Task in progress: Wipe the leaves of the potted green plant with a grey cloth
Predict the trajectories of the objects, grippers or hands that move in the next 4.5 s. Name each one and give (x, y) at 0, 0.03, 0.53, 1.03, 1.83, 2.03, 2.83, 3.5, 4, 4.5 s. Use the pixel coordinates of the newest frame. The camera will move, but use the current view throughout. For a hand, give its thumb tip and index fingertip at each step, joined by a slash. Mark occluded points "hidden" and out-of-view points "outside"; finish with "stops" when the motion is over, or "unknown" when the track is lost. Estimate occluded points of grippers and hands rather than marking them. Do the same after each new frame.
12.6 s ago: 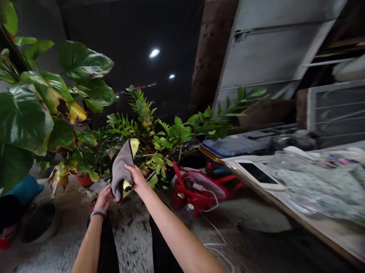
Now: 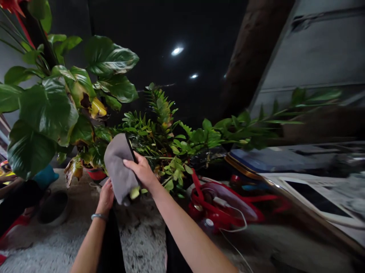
grey cloth with yellow underside: (121, 168) (121, 163) (139, 166) (153, 157) (206, 186) (184, 221) (229, 196) (210, 198) (176, 204) (170, 212)
left hand: (115, 180)/(116, 177) (115, 181)/(116, 177) (116, 197)/(117, 189) (117, 199)/(119, 194) (140, 196)/(135, 187) (143, 197)/(141, 191) (138, 192)/(138, 188) (139, 192)/(139, 189) (138, 192)/(138, 189) (137, 194)/(138, 192)
right hand: (123, 161)/(121, 155) (123, 162)/(122, 157) (143, 165)/(140, 159) (157, 164)/(155, 156) (212, 177)/(214, 176) (191, 203)/(191, 194) (230, 191)/(226, 183) (207, 188)/(205, 178) (181, 197)/(175, 184) (172, 201)/(162, 188)

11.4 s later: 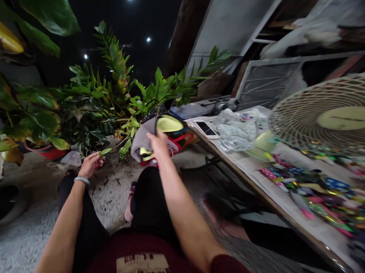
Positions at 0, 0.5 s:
grey cloth with yellow underside: (153, 139) (137, 171)
right hand: (147, 134)/(147, 130) (140, 162)/(139, 157)

